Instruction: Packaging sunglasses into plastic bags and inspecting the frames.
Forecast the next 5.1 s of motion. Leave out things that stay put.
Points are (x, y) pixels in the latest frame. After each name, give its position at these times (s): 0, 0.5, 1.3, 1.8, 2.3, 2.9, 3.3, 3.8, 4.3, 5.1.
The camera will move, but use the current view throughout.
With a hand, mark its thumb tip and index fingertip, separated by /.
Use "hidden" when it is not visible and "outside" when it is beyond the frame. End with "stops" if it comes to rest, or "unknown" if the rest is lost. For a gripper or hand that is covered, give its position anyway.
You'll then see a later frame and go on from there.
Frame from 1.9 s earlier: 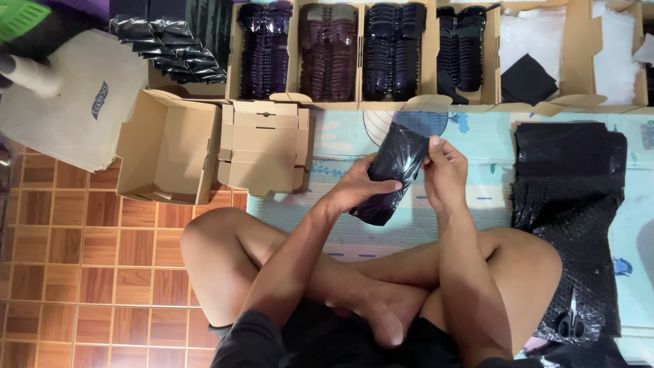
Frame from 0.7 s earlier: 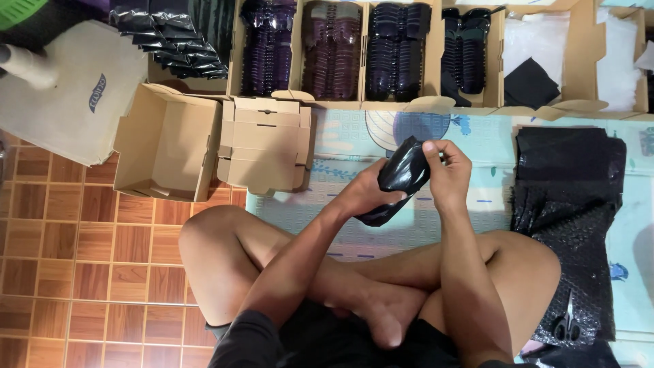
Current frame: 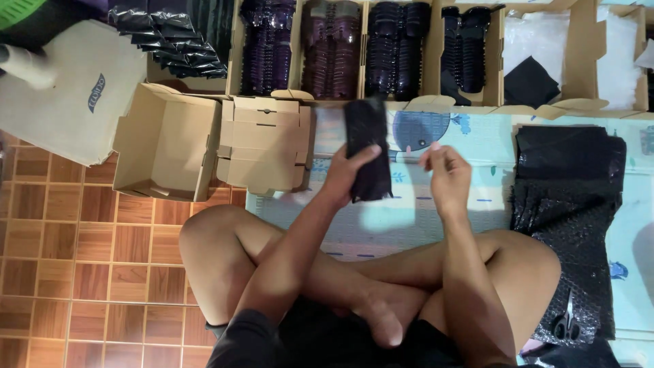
black plastic-wrapped package: (368, 149) (348, 143) (327, 136) (338, 139) (363, 155) (386, 143) (359, 137) (364, 137) (358, 130) (402, 161)
left hand: (386, 150)/(375, 141) (362, 131)/(351, 133) (329, 124)/(335, 133) (347, 129)/(353, 132) (368, 163)/(375, 149) (373, 160)/(380, 143) (356, 134)/(357, 132) (366, 139)/(362, 134) (370, 145)/(357, 127) (383, 172)/(396, 147)
right hand: (436, 143)/(423, 162) (388, 165)/(384, 177) (352, 192)/(357, 190) (408, 165)/(404, 167) (379, 179)/(352, 188) (394, 169)/(412, 155) (429, 149)/(432, 144) (410, 155)/(412, 149) (424, 155)/(425, 149) (432, 151)/(429, 136)

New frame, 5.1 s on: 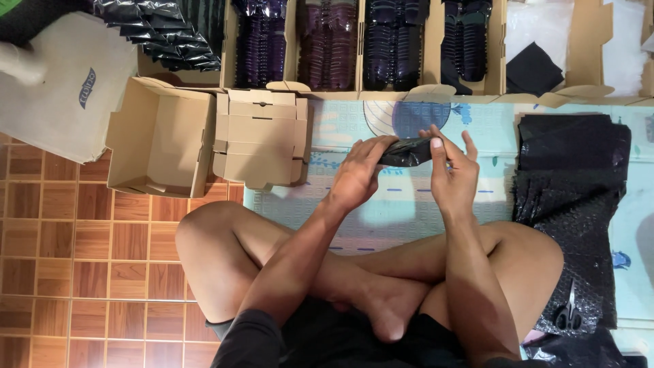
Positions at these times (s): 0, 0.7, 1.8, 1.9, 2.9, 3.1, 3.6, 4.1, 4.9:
black plastic-wrapped package: (403, 152) (407, 189) (367, 128) (368, 128) (197, 108) (165, 80) outside outside outside
left hand: (382, 164)/(396, 138) (398, 205)/(401, 174) (367, 139)/(339, 102) (366, 139)/(338, 104) (199, 116)/(162, 135) (174, 92)/(129, 111) outside outside outside
right hand: (433, 141)/(430, 126) (456, 133)/(459, 128) (389, 167)/(396, 153) (397, 161)/(400, 149) (366, 164)/(387, 145) (369, 167)/(390, 147) (367, 165)/(391, 143) (367, 161)/(390, 141) (368, 159)/(391, 138)

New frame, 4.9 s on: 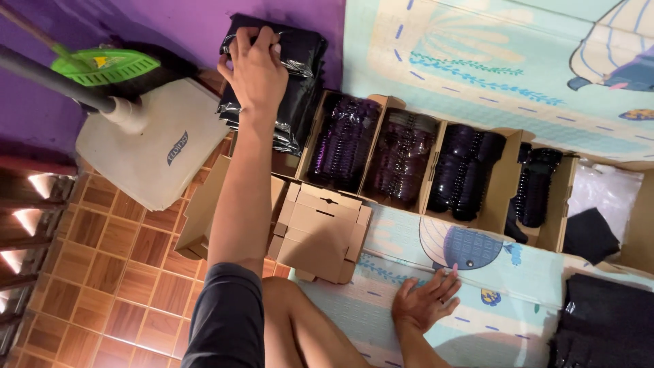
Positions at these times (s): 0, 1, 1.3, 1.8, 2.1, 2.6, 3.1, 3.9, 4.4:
small black cloth: (514, 227) (514, 227) (514, 227) (514, 227) (514, 227) (512, 232) (515, 264) stops
left hand: (270, 52)/(275, 42) (413, 286)/(406, 262) (398, 297)/(411, 274) (392, 347)/(399, 269) (398, 355)/(402, 270) (406, 361)/(406, 272) stops
right hand: (416, 282)/(443, 271) (417, 284)/(448, 273) (414, 283)/(446, 275) (435, 289)/(448, 278) (539, 243)/(533, 231) (517, 236)/(515, 236) (519, 220)/(520, 212) (521, 219)/(521, 213) (511, 224)/(515, 218)

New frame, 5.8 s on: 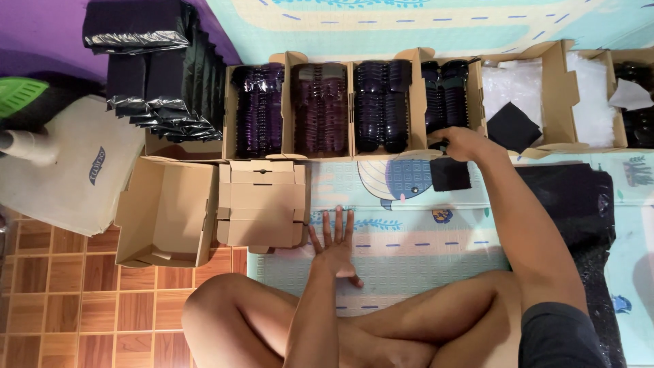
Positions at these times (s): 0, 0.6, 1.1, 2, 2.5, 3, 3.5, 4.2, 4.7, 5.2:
dark thin-framed sunglasses: (441, 145) (478, 189) (399, 252) (386, 320) outside outside outside (389, 308) (393, 305) (385, 308)
left hand: (365, 289)/(349, 211) (362, 291)/(351, 214) (366, 291)/(351, 212) (363, 304)/(371, 317) outside outside outside (338, 316)/(347, 305) (344, 324)/(349, 310) (333, 318)/(340, 306)
right hand: (452, 146)/(429, 137) (466, 189)/(461, 179) (402, 255)/(405, 262) (401, 342)/(400, 336) outside outside outside (437, 310)/(434, 294) (406, 307)/(433, 279) (419, 313)/(427, 294)

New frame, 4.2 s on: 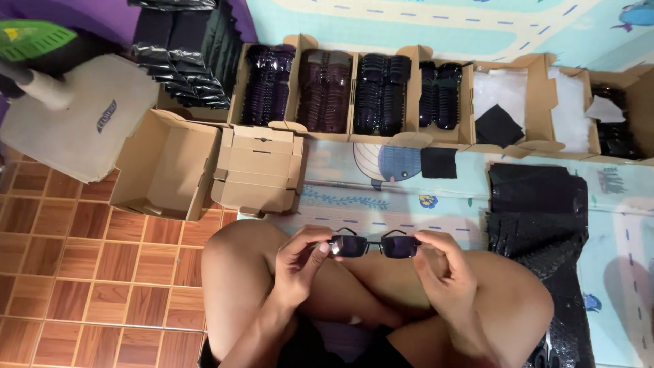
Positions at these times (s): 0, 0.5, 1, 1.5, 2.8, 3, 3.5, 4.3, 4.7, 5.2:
dark thin-framed sunglasses: (374, 245) (378, 245) (370, 246) (364, 247) (346, 232) (347, 229) (355, 236) (366, 257) (369, 256) (373, 252)
left hand: (325, 247)/(334, 239) (330, 254)/(336, 244) (320, 249)/(328, 238) (314, 248)/(321, 238) (345, 257)/(343, 237) (354, 270)/(343, 233) (361, 288)/(354, 242) (354, 291)/(362, 261) (360, 292)/(364, 265) (361, 290)/(365, 258)
right hand: (419, 252)/(418, 237) (390, 254)/(418, 226) (402, 257)/(411, 238) (401, 262)/(409, 238) (388, 264)/(379, 255) (376, 270)/(371, 256) (364, 282)/(364, 242) (375, 272)/(375, 278) (378, 270)/(377, 269) (381, 262)/(382, 268)

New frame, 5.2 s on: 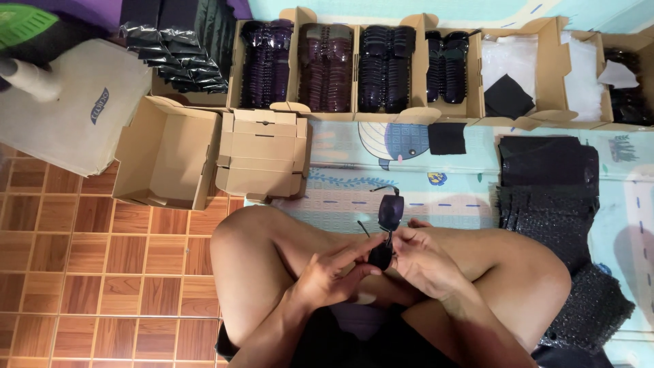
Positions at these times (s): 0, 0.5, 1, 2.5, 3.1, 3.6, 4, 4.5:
dark thin-framed sunglasses: (386, 232) (365, 212) (386, 238) (364, 204) (376, 210) (378, 214) (382, 217) (387, 224)
left hand: (376, 269)/(380, 237) (365, 252)/(361, 216) (369, 263)/(383, 239) (357, 236)/(360, 217) (366, 245)/(366, 215) (365, 250)/(365, 220) (365, 250)/(368, 222) (362, 249)/(370, 226)
right hand: (394, 242)/(395, 248) (369, 260)/(379, 257) (395, 235)/(407, 202) (397, 234)/(402, 224) (370, 253)/(379, 217) (377, 250)/(379, 219) (379, 252)/(382, 224) (402, 239)/(390, 231)

